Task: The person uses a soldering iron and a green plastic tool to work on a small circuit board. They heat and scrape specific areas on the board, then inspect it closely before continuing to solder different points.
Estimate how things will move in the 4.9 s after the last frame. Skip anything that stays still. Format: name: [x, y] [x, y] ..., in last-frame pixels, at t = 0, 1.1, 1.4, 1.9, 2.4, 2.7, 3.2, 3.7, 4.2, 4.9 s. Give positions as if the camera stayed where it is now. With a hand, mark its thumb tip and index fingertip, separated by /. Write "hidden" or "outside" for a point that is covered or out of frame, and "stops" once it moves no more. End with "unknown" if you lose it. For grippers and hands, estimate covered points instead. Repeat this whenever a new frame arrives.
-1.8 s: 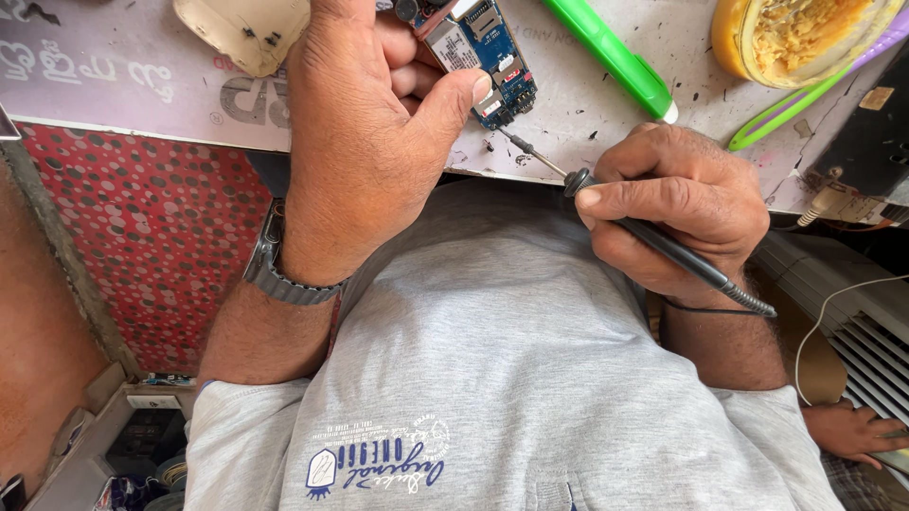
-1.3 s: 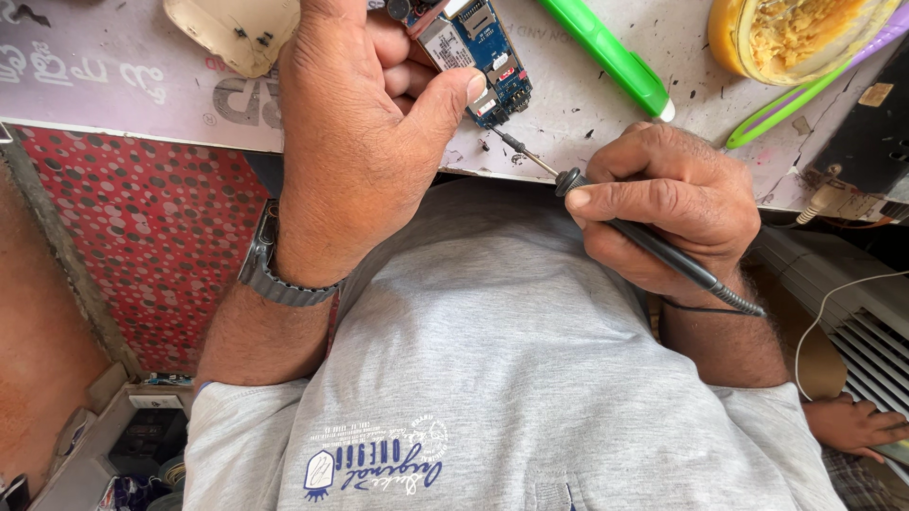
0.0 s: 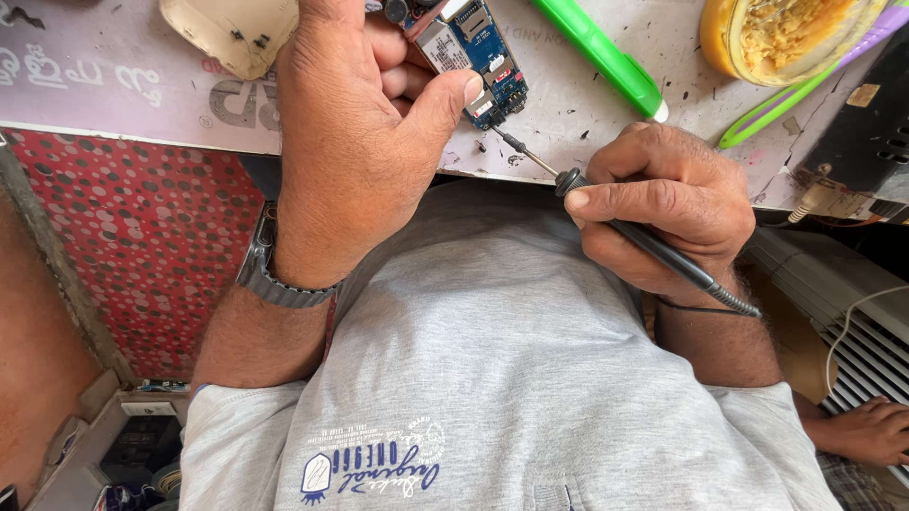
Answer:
blue phone circuit board: [460, 45] [464, 49] [467, 54] [470, 69] [471, 77] [470, 79] [468, 170] [487, 314] [448, 292] [448, 239]
black soldering iron: [628, 229] [630, 232] [633, 236] [634, 246] [638, 247] [641, 246] [750, 249] [669, 268] [669, 237] [608, 221]
left hand: [465, 65]/outside [464, 72]/outside [471, 75]/outside [475, 85]/[420, 1] [477, 93]/[429, 55] [482, 89]/[431, 56] [504, 199]/[409, 155] [429, 317]/[471, 249] [435, 296]/[468, 285] [458, 245]/[472, 233]
right hand: [567, 218]/[577, 191] [568, 221]/[578, 200] [569, 215]/[577, 200] [574, 220]/[581, 215] [580, 227]/[592, 223] [589, 229]/[599, 227] [635, 266]/[716, 198] [579, 295]/[606, 265] [578, 229]/[622, 198] [528, 211]/[558, 173]

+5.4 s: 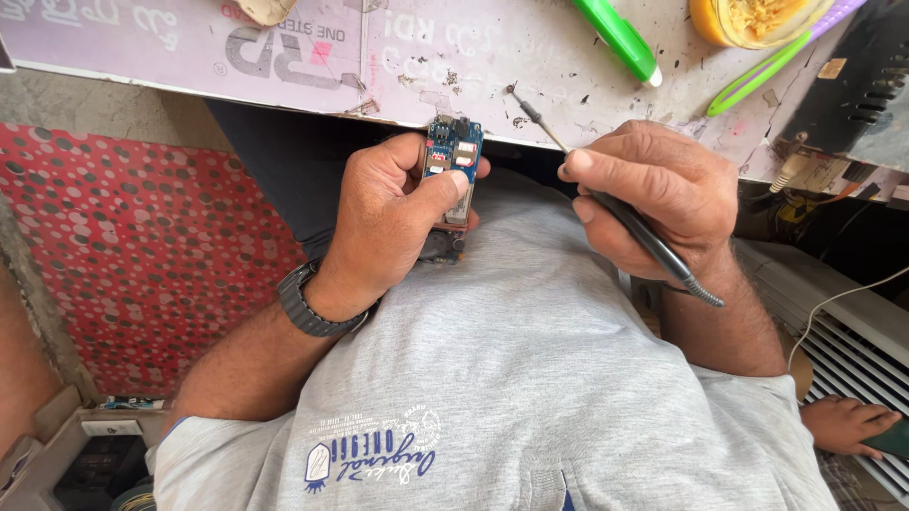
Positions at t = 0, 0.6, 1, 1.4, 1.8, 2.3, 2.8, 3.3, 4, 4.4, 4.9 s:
black soldering iron: [616, 206] [621, 196] [634, 183] [640, 173] [637, 169] [637, 168] [642, 172] stops
left hand: [461, 174]/[476, 171] [477, 145]/[490, 162] [480, 142]/[495, 155] stops
right hand: [577, 192]/[579, 155] [564, 191]/[569, 163] [573, 171]/[575, 143] [568, 161]/[589, 137] [564, 159]/[586, 135] [559, 157]/[581, 133] [560, 165]/[582, 136] [563, 155]/[583, 136] [568, 157]/[591, 133] [568, 161]/[592, 137] [569, 166]/[594, 137]

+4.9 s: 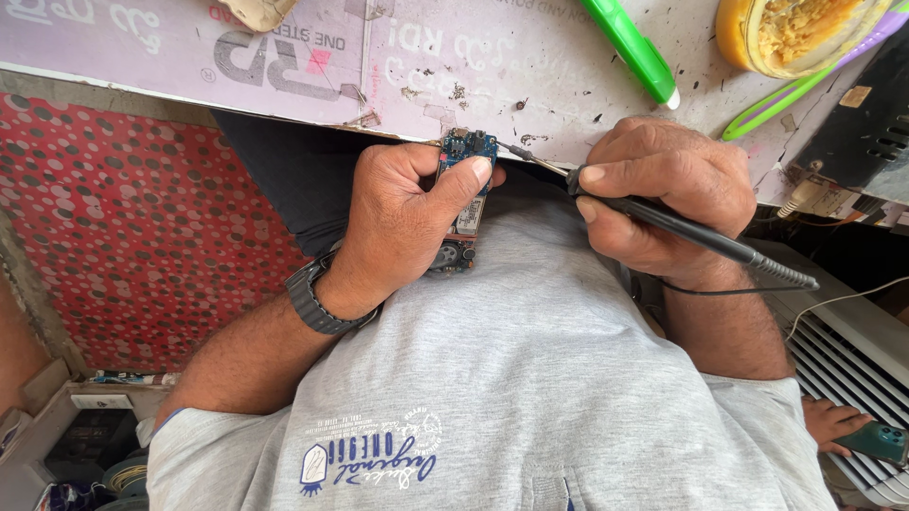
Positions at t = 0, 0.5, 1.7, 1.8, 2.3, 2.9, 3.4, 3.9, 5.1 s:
blue phone circuit board: [460, 200] [459, 199] [457, 198] [457, 196] [456, 197] [458, 197] [459, 198] [459, 197] [444, 239]
black soldering iron: [652, 214] [656, 209] [643, 204] [647, 201] [649, 205] [643, 205] [652, 204] [650, 204] [664, 234]
left hand: [482, 165]/[497, 175] [482, 164]/[497, 174] [483, 164]/[495, 173] [482, 161]/[494, 171] [481, 161]/[495, 172] [482, 164]/[494, 173] [483, 162]/[495, 172] [481, 162]/[495, 175] [469, 217]/[479, 211]
right hand: [572, 205]/[599, 178] [577, 191]/[600, 172] [566, 197]/[590, 168] [570, 189]/[593, 163] [570, 194]/[595, 169] [565, 202]/[590, 168] [571, 189]/[596, 168] [571, 190]/[595, 168] [621, 225]/[632, 191]

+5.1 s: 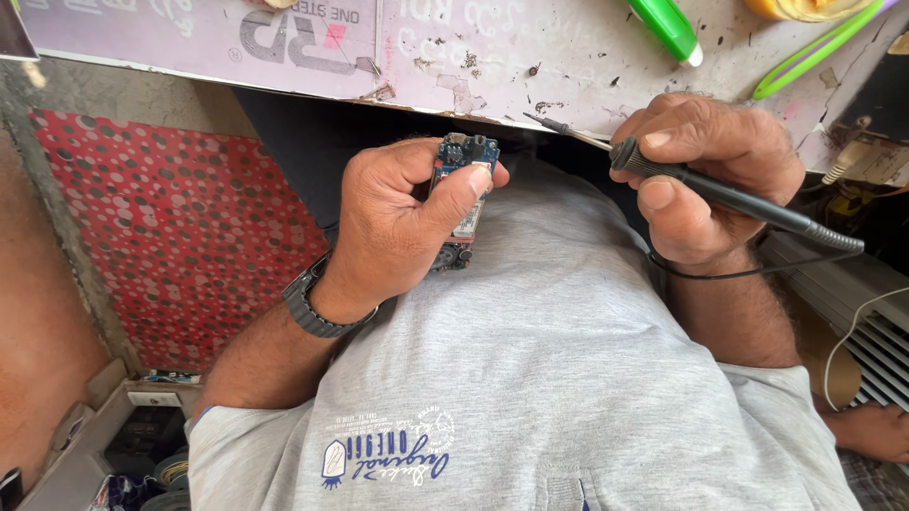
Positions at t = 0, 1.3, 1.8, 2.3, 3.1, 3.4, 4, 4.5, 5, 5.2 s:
blue phone circuit board: [459, 200] [471, 181] [458, 177] [455, 173] [471, 177] [476, 174] [488, 177] [485, 168] stops
black soldering iron: [696, 183] [670, 204] [673, 178] [654, 165] [659, 177] [652, 175] [673, 197] [660, 200] [657, 190] [661, 184]
left hand: [485, 175]/[496, 173] [496, 143]/[506, 149] [481, 132]/[496, 142] [478, 131]/[491, 138] [486, 133]/[504, 146] [486, 134]/[507, 141] [499, 138]/[504, 157] [501, 130]/[517, 139] stops
right hand: [647, 176]/[659, 138] [592, 183]/[608, 166] [606, 170]/[625, 145] [599, 160]/[610, 137] [594, 167]/[610, 152] [594, 169]/[608, 146] [608, 181]/[631, 155] [593, 168]/[618, 157] [580, 162]/[607, 145] [581, 160]/[601, 143]

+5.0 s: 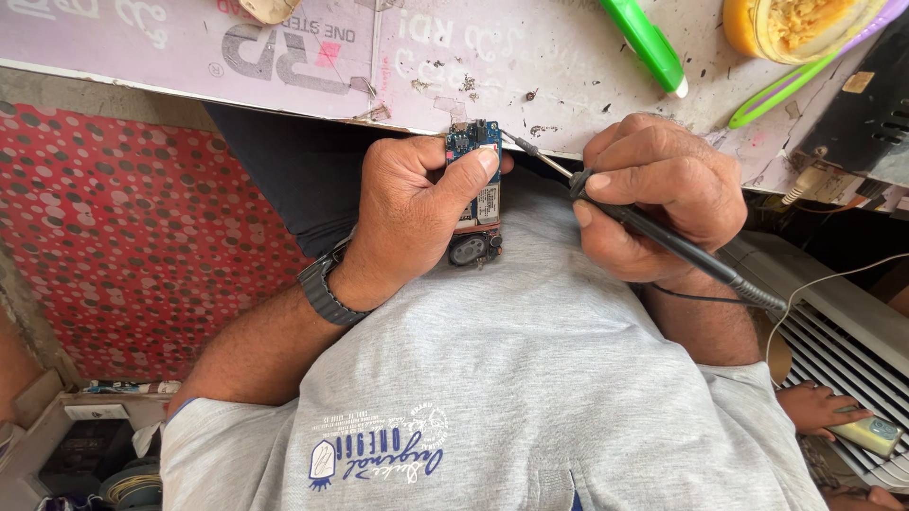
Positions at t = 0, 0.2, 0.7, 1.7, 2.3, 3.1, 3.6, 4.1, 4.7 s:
black soldering iron: [645, 223] [650, 218] [645, 208] [641, 208] [643, 206] [679, 199] [676, 198] [661, 209] [656, 204]
left hand: [490, 157]/[505, 167] [489, 156]/[505, 167] [489, 154]/[504, 168] [487, 152]/[503, 167] [488, 152]/[503, 164] [483, 164]/[499, 164] [478, 172]/[498, 174] stops
right hand: [571, 191]/[599, 179] [572, 189]/[593, 176] [576, 181]/[601, 165] [566, 179]/[595, 165] [564, 178]/[595, 163] [616, 182]/[654, 156] [607, 182]/[645, 157] [584, 191]/[613, 172] [579, 197]/[609, 170]

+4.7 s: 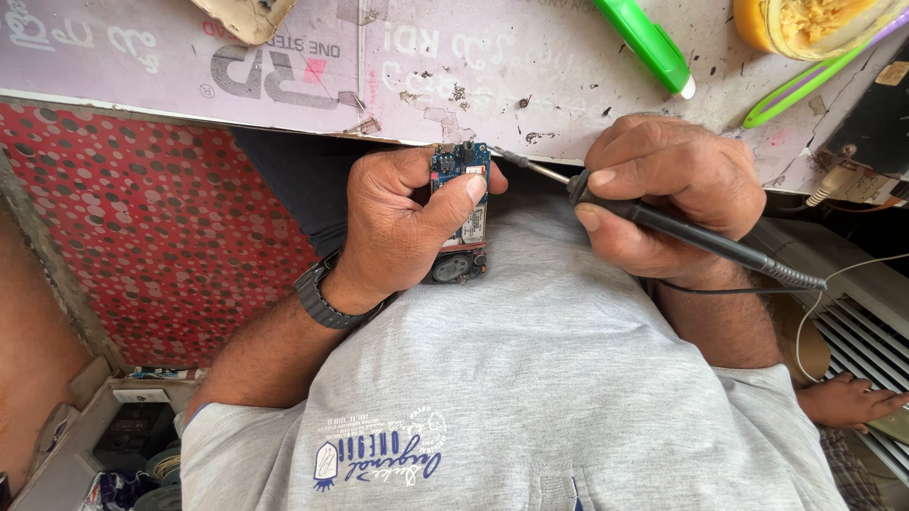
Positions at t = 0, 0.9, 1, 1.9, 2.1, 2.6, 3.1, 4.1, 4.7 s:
blue phone circuit board: [457, 213] [369, 218] [344, 199] [351, 130] [358, 141] [359, 138] [366, 142] [423, 127] [462, 149]
black soldering iron: [656, 220] [738, 378] outside outside outside outside outside outside outside
left hand: [473, 183]/[492, 184] [362, 167]/[385, 165] [341, 150]/[362, 153] [345, 88]/[361, 104] [357, 92]/[367, 111] [358, 95]/[371, 101] [363, 95]/[378, 107] [434, 80]/[454, 89] [460, 139]/[484, 122]
right hand: [575, 212]/[606, 184] [665, 364]/[699, 354] [844, 451]/[894, 440] outside outside outside outside unknown

